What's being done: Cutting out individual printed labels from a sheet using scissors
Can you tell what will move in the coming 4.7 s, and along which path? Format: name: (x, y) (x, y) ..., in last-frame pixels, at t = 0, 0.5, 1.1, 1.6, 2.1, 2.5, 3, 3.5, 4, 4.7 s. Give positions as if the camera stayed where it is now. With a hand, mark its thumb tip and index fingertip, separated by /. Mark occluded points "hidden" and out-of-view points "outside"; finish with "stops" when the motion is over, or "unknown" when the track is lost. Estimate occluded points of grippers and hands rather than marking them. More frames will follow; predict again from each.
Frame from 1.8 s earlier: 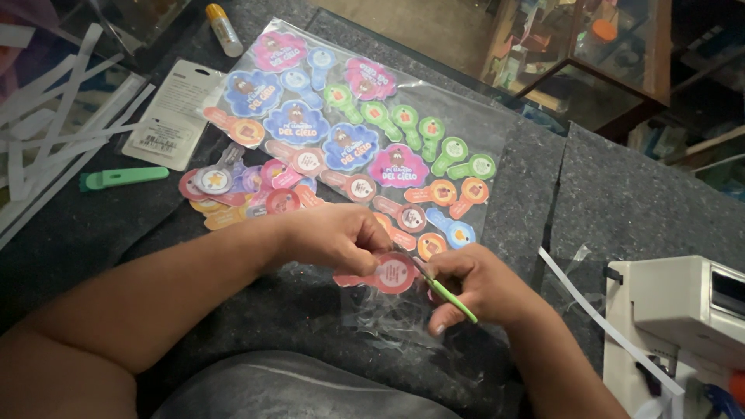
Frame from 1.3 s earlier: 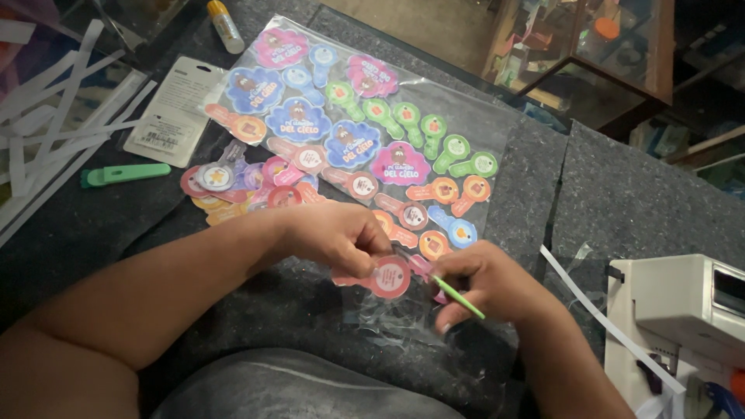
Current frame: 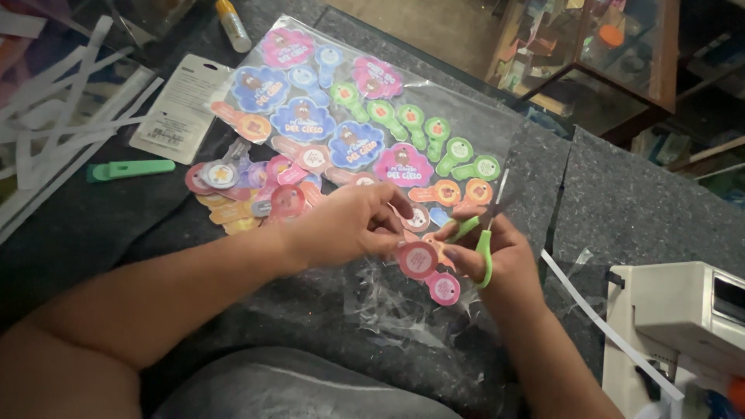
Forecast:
green-handled scissors: (485, 228) (479, 241) (486, 245) (436, 252) (470, 235) (487, 239) (485, 229) (487, 227) stops
red key-shaped label: (413, 254) (421, 245) (415, 236) (408, 218) (351, 170) (269, 185) (256, 183) stops
pink key-shaped label: (441, 286) (441, 286) (441, 286) (441, 286) (441, 286) (441, 286) (441, 286) (446, 296) (453, 247) (435, 223)
left hand: (401, 243)/(408, 219) (412, 245)/(414, 199) (414, 243)/(411, 245) (411, 225)/(410, 225) (370, 190)/(356, 181) (253, 180)/(241, 169) (381, 254)/(387, 245) (419, 297)/(423, 277) (435, 252)/(426, 245) (426, 234)/(426, 230)
right hand: (440, 253)/(454, 213) (440, 255)/(457, 228) (450, 244)/(465, 221) (405, 277)/(414, 255) (430, 251)/(443, 231) (452, 235)/(462, 222) (456, 220)/(467, 211) (457, 218)/(471, 210) (466, 214)/(475, 209) (461, 225)/(478, 202)

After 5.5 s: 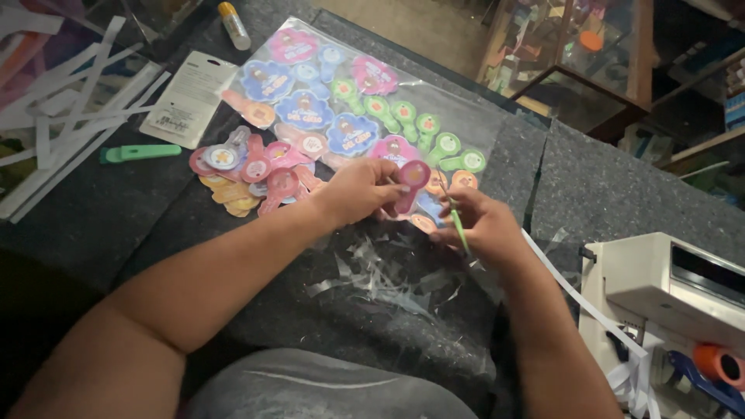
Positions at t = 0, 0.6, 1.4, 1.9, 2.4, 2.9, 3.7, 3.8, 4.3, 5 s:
green-handled scissors: (455, 219) (438, 248) (434, 254) (441, 229) (426, 220) (428, 220) (426, 219) (427, 219) (432, 218) (434, 223)
pink key-shaped label: (411, 182) (418, 197) (414, 186) (401, 163) (394, 166) (389, 163) (390, 163) (391, 163) (394, 160) (396, 159)
left hand: (408, 192)/(406, 189) (405, 202)/(413, 199) (410, 196)/(412, 193) (406, 180)/(406, 176) (408, 182)/(410, 179) (403, 174)/(408, 175) (408, 178)/(412, 178) (407, 178)/(412, 177) (406, 175)/(408, 168) (407, 179)/(407, 166)
right hand: (428, 241)/(437, 201) (449, 255)/(444, 236) (444, 266)/(438, 253) (418, 258)/(420, 227) (397, 245)/(405, 220) (400, 241)/(412, 214) (394, 235)/(409, 227) (397, 235)/(411, 229) (404, 246)/(415, 234) (412, 253)/(422, 239)

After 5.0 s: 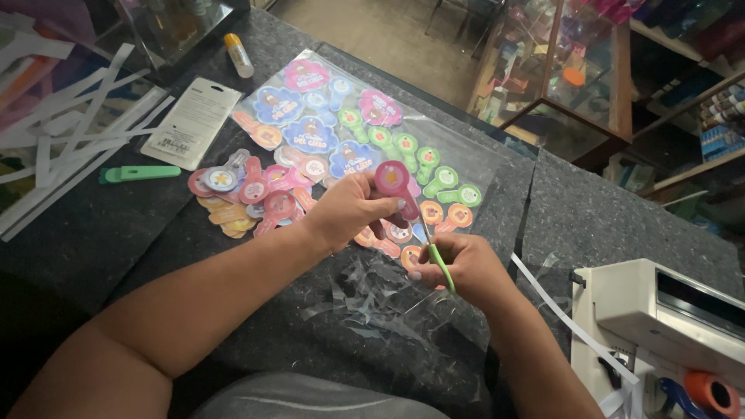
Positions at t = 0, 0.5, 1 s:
left hand: (406, 205)/(406, 193) (406, 210)/(408, 196) (406, 215)/(412, 211)

